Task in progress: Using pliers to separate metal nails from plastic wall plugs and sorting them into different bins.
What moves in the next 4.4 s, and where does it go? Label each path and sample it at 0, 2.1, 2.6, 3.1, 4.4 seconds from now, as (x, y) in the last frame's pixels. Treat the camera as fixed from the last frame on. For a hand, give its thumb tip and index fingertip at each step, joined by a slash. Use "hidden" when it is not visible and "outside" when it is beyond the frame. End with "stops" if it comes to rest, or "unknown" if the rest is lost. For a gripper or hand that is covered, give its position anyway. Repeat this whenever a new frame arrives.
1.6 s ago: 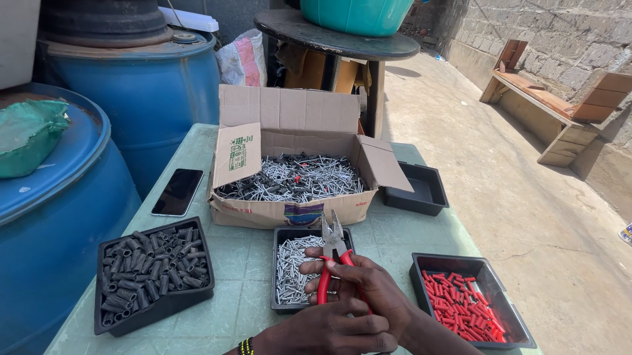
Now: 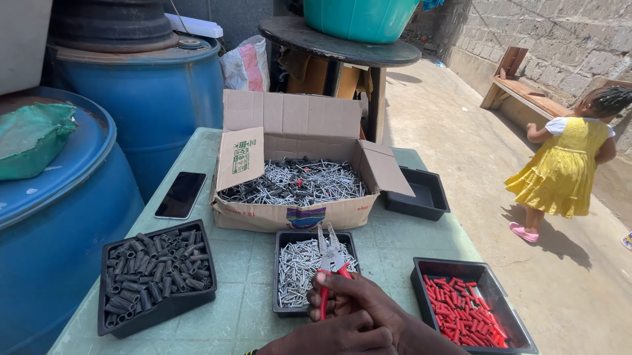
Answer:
right hand: (317, 276)/(322, 285) (313, 291)/(311, 312) (309, 305)/(335, 313) (321, 264)/(340, 281) (329, 284)/(304, 275)

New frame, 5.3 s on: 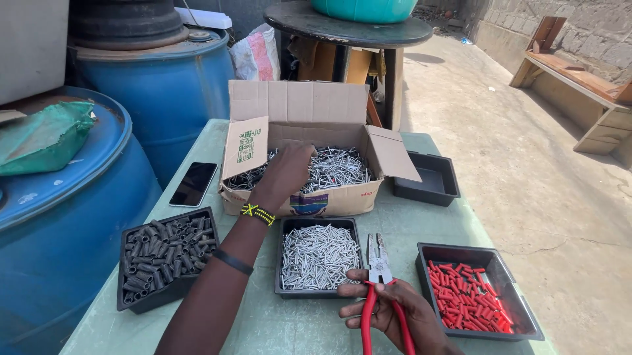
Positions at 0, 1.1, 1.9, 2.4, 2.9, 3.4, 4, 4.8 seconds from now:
red-handled pliers: (380, 282) (359, 293) (327, 184) (329, 188) (333, 196) (333, 205) (334, 288) (331, 304)
bent metal nail: hidden hidden (314, 131) (315, 142) (317, 150) (317, 208) (317, 268) (312, 262)
left hand: (298, 164)/(313, 157) (323, 154)/(318, 159) (308, 113)/(302, 121) (310, 123)/(305, 133) (329, 158)/(318, 146) (331, 169)/(313, 157) (311, 279)/(314, 275) (303, 267)/(307, 264)
right hand: (377, 285)/(349, 275) (357, 298)/(333, 292) (321, 184)/(300, 181) (324, 185)/(301, 183) (323, 190)/(301, 204) (325, 200)/(305, 215) (328, 293)/(314, 293) (324, 307)/(312, 301)

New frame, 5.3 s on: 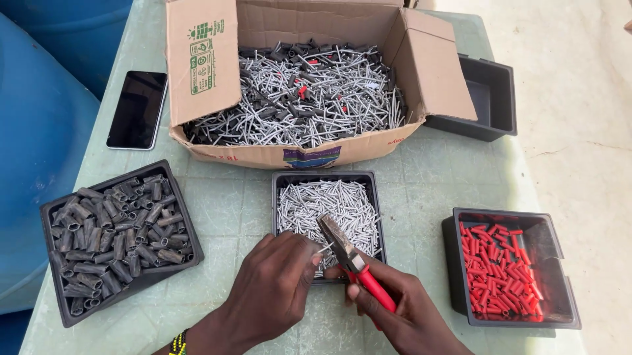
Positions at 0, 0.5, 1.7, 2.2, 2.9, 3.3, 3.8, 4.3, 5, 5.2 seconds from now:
red-handled pliers: (359, 270) (361, 279) (361, 287) (365, 287) (366, 289) (367, 296) (373, 290) (371, 285) (363, 270) (359, 268)
bent metal nail: (324, 248) (342, 254) (346, 258) (348, 262) (330, 252) (319, 246) (334, 253) (348, 260) (352, 251) (354, 248)
left hand: (312, 264)/(315, 262) (329, 270)/(326, 272) (317, 265)/(315, 273) (301, 277)/(317, 286) (320, 244)/(282, 262) (308, 235)/(275, 257) (327, 241)/(310, 252) (312, 271)/(325, 273) (321, 239)/(327, 251) (328, 235)/(329, 246)
right hand: (347, 290)/(326, 276) (356, 297)/(327, 301) (353, 297)/(324, 311) (365, 299)/(320, 278) (362, 302)/(324, 277) (369, 319)/(342, 294) (372, 301)/(337, 300) (374, 296)/(336, 286) (349, 287)/(325, 299) (338, 277)/(345, 310)

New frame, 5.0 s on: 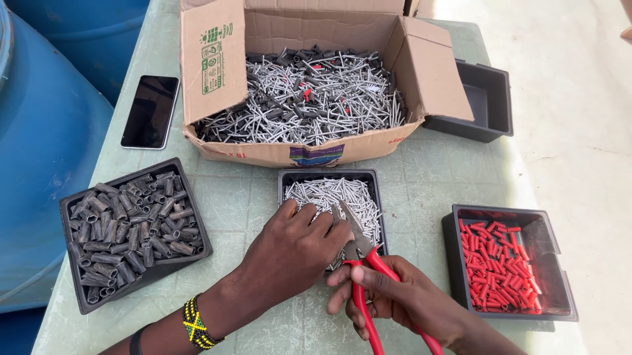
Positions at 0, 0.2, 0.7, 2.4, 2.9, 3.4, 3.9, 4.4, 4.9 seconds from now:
red-handled pliers: (364, 258) (360, 257) (369, 251) (360, 262) (367, 253) (366, 265) (376, 234) (362, 246) (367, 243)
bent metal nail: (354, 240) (355, 238) (358, 232) hidden (365, 232) (365, 239) (368, 204) hidden hidden
left hand: (325, 229)/(330, 240) (331, 225)/(332, 236) (344, 240)/(336, 239) (344, 237)/(344, 225) (366, 333)/(396, 333) unknown
right hand: (352, 273)/(328, 286) (341, 264)/(348, 297) (363, 257)/(334, 274) (352, 272)/(341, 283) (351, 275)/(322, 260) (335, 260)/(360, 297) (361, 245)/(356, 250) (342, 252)/(332, 279) (355, 250)/(319, 248)

